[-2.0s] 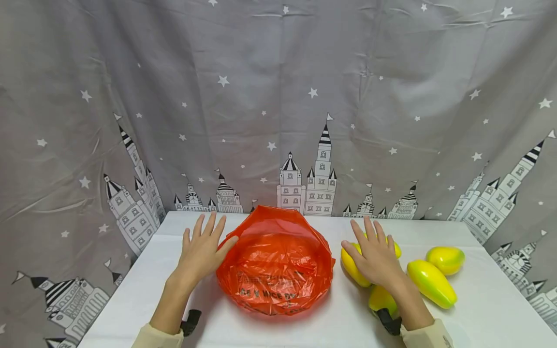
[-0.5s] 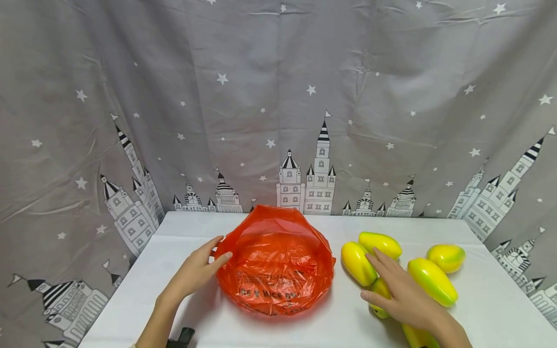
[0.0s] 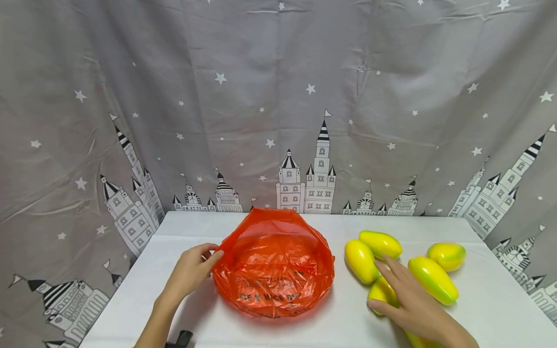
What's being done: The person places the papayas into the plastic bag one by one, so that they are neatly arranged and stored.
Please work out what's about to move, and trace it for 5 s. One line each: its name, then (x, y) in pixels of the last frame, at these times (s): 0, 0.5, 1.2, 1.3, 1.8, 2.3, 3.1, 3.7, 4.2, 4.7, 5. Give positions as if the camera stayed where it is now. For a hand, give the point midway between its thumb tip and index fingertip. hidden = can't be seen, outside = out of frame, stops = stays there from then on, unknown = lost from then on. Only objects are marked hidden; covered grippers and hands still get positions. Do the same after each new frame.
yellow-green papaya: (382, 295) (385, 295) (385, 292) (385, 292) (383, 291) (382, 290) (382, 290) (378, 279) (367, 276) (341, 270) (324, 265)
right hand: (359, 280) (364, 295) (366, 292) (366, 292) (367, 291) (366, 291) (366, 289) (362, 280) (352, 278) (327, 270) (309, 264)

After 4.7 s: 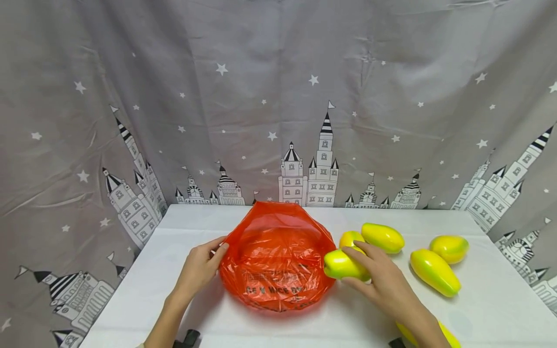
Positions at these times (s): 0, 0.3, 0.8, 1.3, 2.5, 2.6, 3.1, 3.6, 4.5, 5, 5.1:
yellow-green papaya: (346, 263) (328, 258) (297, 243) (280, 241) (264, 236) stops
right hand: (331, 263) (313, 258) (281, 244) (265, 239) (250, 235) (249, 235) (248, 234) (248, 234) (248, 231) stops

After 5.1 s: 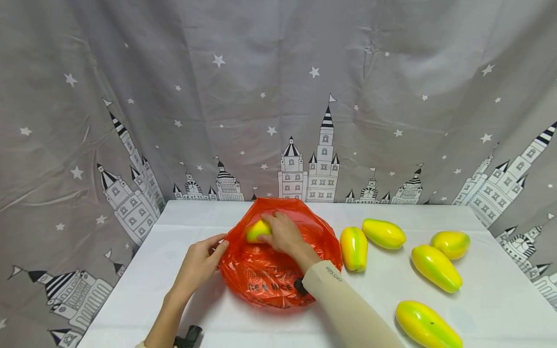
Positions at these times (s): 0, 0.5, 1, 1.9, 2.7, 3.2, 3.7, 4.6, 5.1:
right hand: (248, 226) (249, 225) (252, 226) (263, 236) (296, 256) (319, 274) (352, 280) (390, 298) (392, 307)

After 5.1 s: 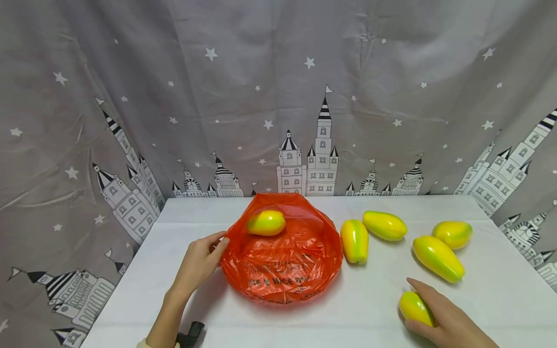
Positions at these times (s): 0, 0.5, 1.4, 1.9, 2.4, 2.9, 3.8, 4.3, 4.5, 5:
yellow-green papaya: (421, 312) (418, 310) (417, 309) (418, 309) (412, 304) (399, 294) (383, 280) (376, 273) (369, 271) (345, 262)
right hand: (393, 300) (392, 301) (393, 303) (396, 301) (392, 298) (380, 285) (370, 272) (361, 267) (355, 265) (331, 261)

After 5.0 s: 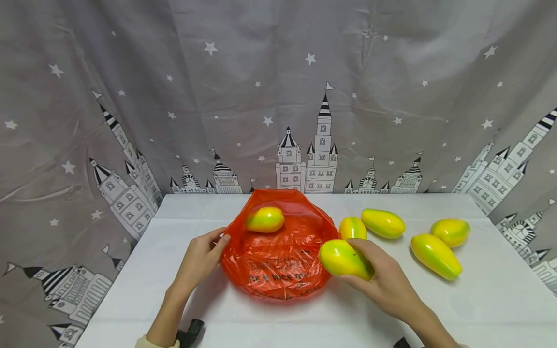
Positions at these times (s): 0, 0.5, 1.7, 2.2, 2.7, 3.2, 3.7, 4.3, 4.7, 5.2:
yellow-green papaya: (346, 260) (319, 253) (271, 240) (261, 235) (258, 234) (257, 236) stops
right hand: (330, 258) (302, 251) (257, 236) (248, 231) (246, 230) (244, 233) (245, 236) stops

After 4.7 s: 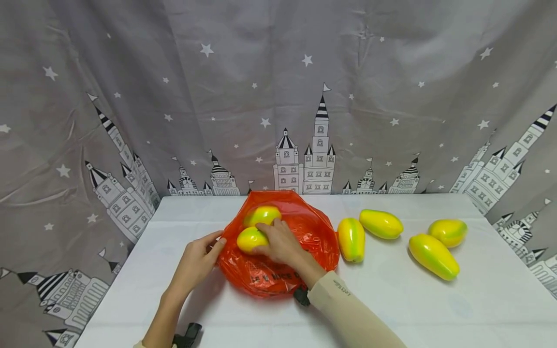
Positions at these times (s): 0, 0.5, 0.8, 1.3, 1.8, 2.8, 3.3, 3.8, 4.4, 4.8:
right hand: (243, 237) (245, 239) (250, 242) (265, 247) (280, 247) (315, 247) (337, 248) (346, 247) (344, 229) (339, 225)

